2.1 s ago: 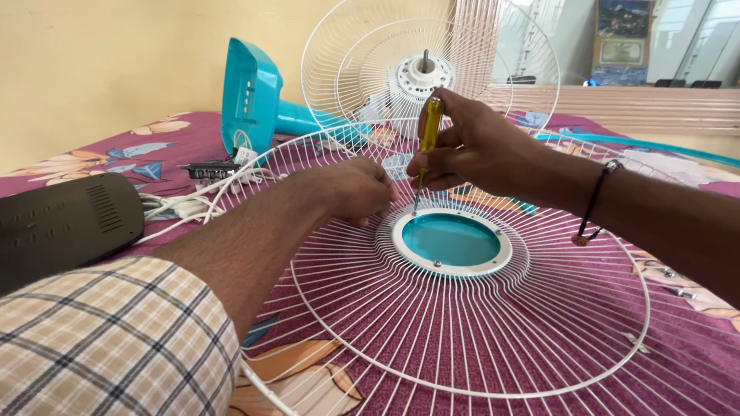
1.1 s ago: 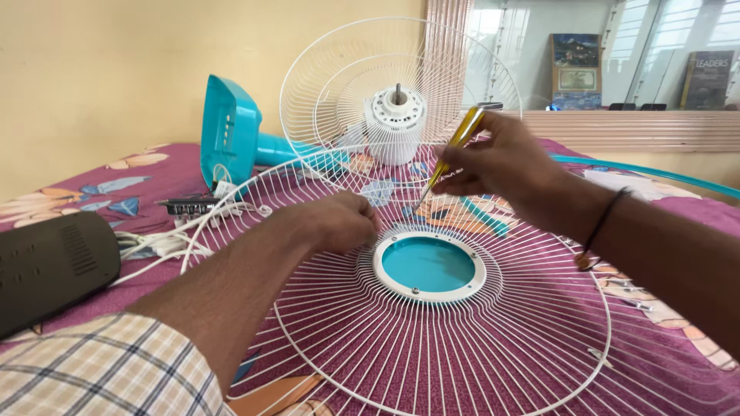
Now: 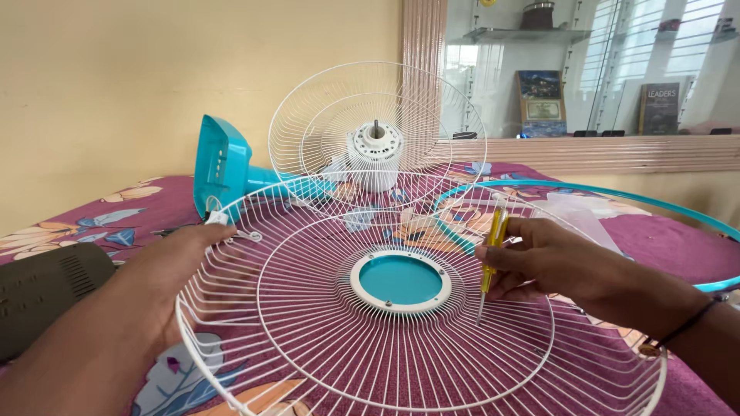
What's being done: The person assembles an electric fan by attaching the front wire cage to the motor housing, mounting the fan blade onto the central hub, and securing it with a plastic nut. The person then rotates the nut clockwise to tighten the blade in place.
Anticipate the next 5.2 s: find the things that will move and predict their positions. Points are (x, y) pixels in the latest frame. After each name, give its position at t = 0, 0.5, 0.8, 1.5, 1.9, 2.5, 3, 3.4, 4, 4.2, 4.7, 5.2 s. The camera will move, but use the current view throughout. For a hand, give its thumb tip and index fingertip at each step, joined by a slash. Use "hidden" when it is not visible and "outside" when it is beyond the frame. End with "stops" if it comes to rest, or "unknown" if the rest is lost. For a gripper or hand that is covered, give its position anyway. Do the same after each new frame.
yellow-handled screwdriver: (491, 254) (484, 250) (487, 209) (527, 268) (420, 295) (400, 301) stops
white wire cage with teal center cap: (400, 280) (396, 279) (365, 248) (317, 212) (320, 198) (335, 216) (360, 214) (391, 184) (356, 200) (339, 221) (343, 219) (335, 226)
black vented base plate: (40, 289) (40, 289) (40, 289) (40, 289) (40, 289) (40, 289) (40, 289) (40, 289) (40, 289) outside outside outside
left hand: (227, 230)/(243, 240) (220, 242)/(242, 251) (188, 235)/(224, 239) (135, 237)/(158, 234) (131, 239)/(161, 232) (158, 240)/(184, 238) (173, 228)/(211, 224) (237, 256)/(261, 255) (140, 312)/(76, 286) (142, 306)/(80, 301) (106, 285)/(92, 302) (111, 289)/(107, 288)
right hand: (479, 243)/(488, 265) (472, 242)/(482, 257) (481, 196)/(481, 210) (526, 244)/(528, 272) (420, 292)/(436, 296) (538, 218)/(506, 244) (506, 243)/(488, 252) (552, 227)/(520, 232) (531, 226)/(503, 237) (516, 232)/(486, 242) (514, 231)/(483, 241) (508, 236)/(485, 245)

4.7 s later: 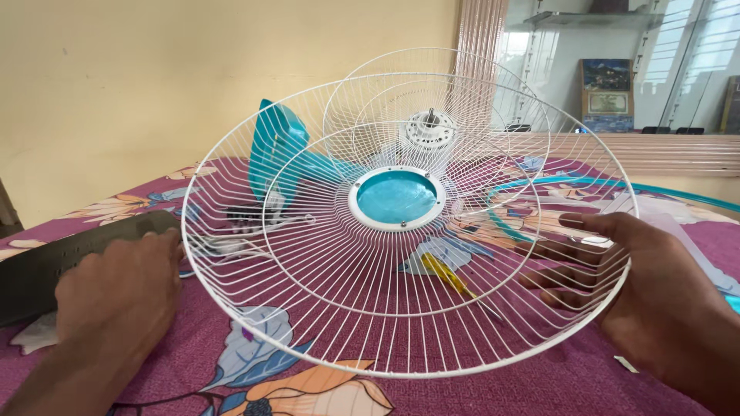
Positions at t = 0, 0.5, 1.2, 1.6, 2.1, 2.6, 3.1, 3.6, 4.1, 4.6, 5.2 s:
white wire cage with teal center cap: (397, 198) (389, 205) (353, 207) (216, 227) outside (288, 225) stops
black vented base plate: (81, 257) (66, 257) (46, 230) outside outside (151, 135) (420, 153) (515, 197) (578, 217) (496, 223) (654, 209)
left hand: (172, 250)/(160, 265) (176, 254)/(172, 253) (81, 252)/(76, 244) outside outside (116, 158)/(139, 125) (386, 173)/(415, 144) (526, 238)/(550, 209) (486, 182)/(461, 191) (425, 197)/(440, 209) (458, 211)/(444, 189)
right hand: (584, 219)/(545, 228) (577, 224)/(547, 232) (548, 234)/(516, 248) (420, 215)/(400, 227) (240, 234)/(223, 257) (256, 225)/(247, 273) (509, 191)/(481, 213) (564, 195)/(537, 208) (676, 205)/(630, 225) (603, 236)/(570, 255) outside

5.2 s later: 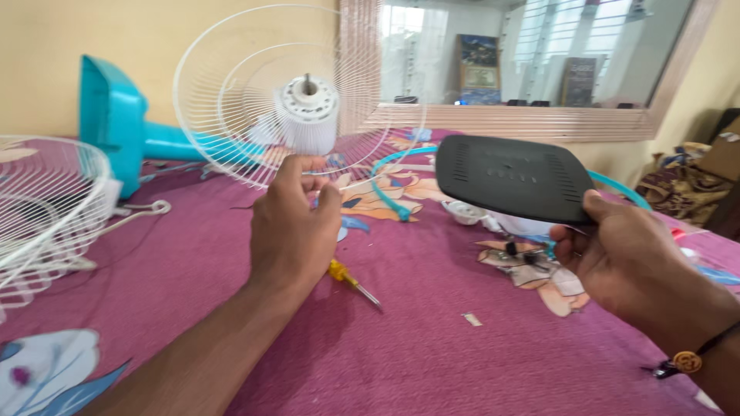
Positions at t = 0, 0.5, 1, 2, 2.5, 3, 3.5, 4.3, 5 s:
yellow-handled screwdriver: (349, 280) (349, 280) (349, 280) (349, 280) (349, 280) (349, 280) (349, 280) (349, 280) (296, 254)
black vented base plate: (515, 177) (632, 208) (648, 201) (559, 185) (528, 196) (530, 198) stops
translucent three-blade fan propeller: (488, 182) (488, 182) (507, 177) (538, 96) (530, 140) (544, 133) (549, 163) (537, 179) (537, 179)
left hand: (332, 188)/(319, 164) (495, 200)/(484, 171) (553, 240)/(500, 217) (482, 152)/(480, 126) (450, 211)/(469, 170) (463, 215)/(486, 171) (423, 224)/(412, 178) (218, 214)/(203, 178) (126, 226)/(106, 211)
right hand: (591, 195)/(577, 202) (726, 225)/(709, 233) outside/(712, 235) (610, 181)/(594, 192) (573, 197)/(571, 205) (523, 152)/(500, 175) (546, 180)/(536, 192) (427, 181)/(442, 168) (325, 258)/(326, 238)

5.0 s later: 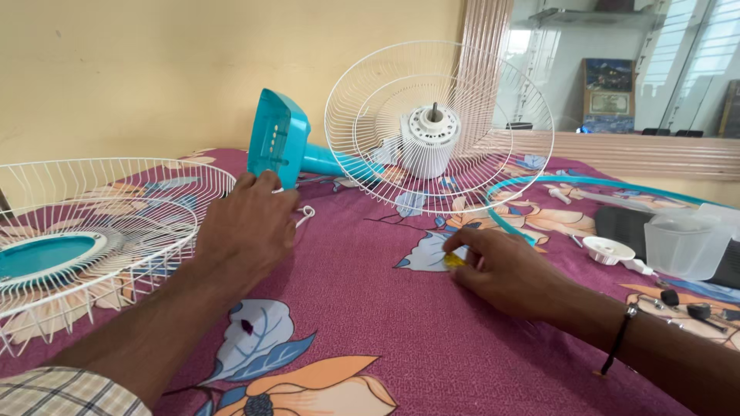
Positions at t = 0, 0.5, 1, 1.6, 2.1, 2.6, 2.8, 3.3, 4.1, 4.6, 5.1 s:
yellow-handled screwdriver: (460, 263) (578, 248) (667, 259) hidden hidden hidden hidden hidden hidden hidden hidden
teal fan body with white motor and rear cage: (432, 126) (432, 126) (432, 126) (432, 126) (432, 126) (432, 127) (446, 123) (453, 137) (451, 152) (450, 147) (444, 147)
left hand: (298, 224)/(284, 211) (334, 228)/(322, 220) (488, 232)/(475, 220) (399, 206)/(372, 188) (400, 206)/(366, 185) (363, 182)/(331, 193) (338, 172)/(335, 188) (316, 151)/(314, 161) (347, 167)/(309, 117) (450, 150)/(403, 114) (434, 181)/(405, 143)
right hand: (450, 272)/(449, 253) (566, 256)/(574, 231) (647, 266)/(664, 256) (532, 177)/(533, 186) (504, 193)/(498, 201) (504, 179)/(495, 183) (542, 197)/(538, 191) (605, 250)/(582, 225) (610, 255)/(579, 247) (597, 246)/(569, 255) (600, 239)/(624, 228)

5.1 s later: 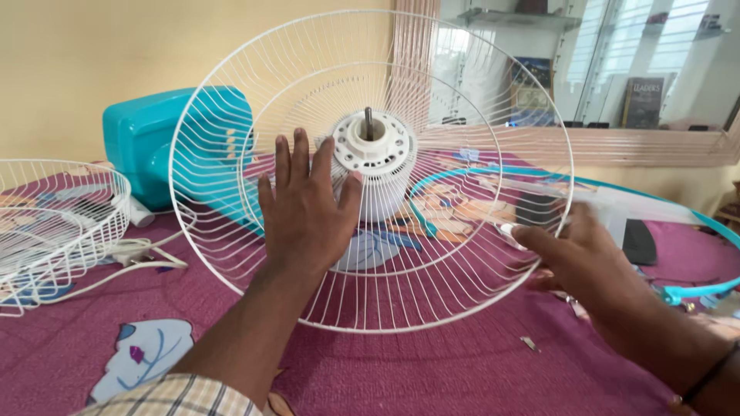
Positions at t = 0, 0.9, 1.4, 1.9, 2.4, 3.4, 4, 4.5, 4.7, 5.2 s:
translucent three-blade fan propeller: (599, 206) (599, 206) (599, 206) (599, 206) (599, 206) (599, 206) (606, 205) (627, 207) (643, 188) (697, 77)
teal fan body with white motor and rear cage: (371, 143) (397, 142) (403, 143) (402, 142) (397, 143) (400, 146) (394, 146) (387, 144) (384, 147) (376, 153)
left hand: (355, 179)/(325, 140) (403, 150)/(385, 103) (409, 153)/(399, 117) (407, 129)/(396, 126) (401, 133)/(390, 130) (412, 131)/(391, 86) (404, 140)/(391, 104) (398, 143)/(384, 103) (395, 140)/(383, 99) (421, 108)/(400, 78)
right hand: (513, 230)/(538, 218) (479, 225)/(490, 178) (483, 223)/(490, 188) (486, 222)/(489, 192) (473, 218)/(478, 177) (646, 219)/(659, 204) (608, 246)/(626, 259) (654, 238)/(638, 229) (662, 233)/(647, 224) (677, 190)/(666, 169)

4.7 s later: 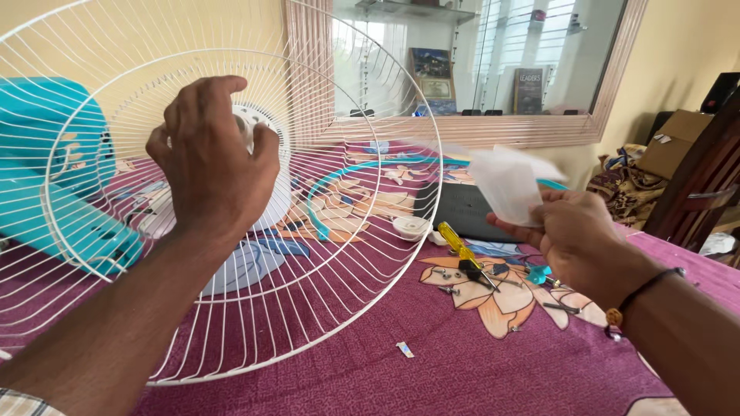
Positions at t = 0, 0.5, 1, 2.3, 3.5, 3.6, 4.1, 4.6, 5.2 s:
translucent three-blade fan propeller: (503, 164) (520, 49) (292, 18) (217, 82) (262, 58) (266, 62) (210, 84) (209, 100) (217, 104)
teal fan body with white motor and rear cage: (249, 139) (240, 146) (240, 146) (240, 146) (245, 138) (245, 135) (239, 142) (242, 142) (235, 145)
left hand: (260, 129)/(235, 82) (279, 91)/(248, 56) (134, 9)/(92, 33) (196, 93)/(167, 40) (245, 134)/(237, 125) (242, 130)/(235, 120) (221, 152)/(224, 118) (236, 185)/(229, 128) (208, 170)/(200, 128)
right hand: (528, 205)/(517, 197) (529, 164)/(521, 145) (411, 142)/(390, 125) (274, 117)/(272, 133) (320, 114)/(304, 138) (320, 116)/(307, 139) (275, 128)/(267, 154) (277, 141)/(269, 167) (273, 142)/(273, 171)

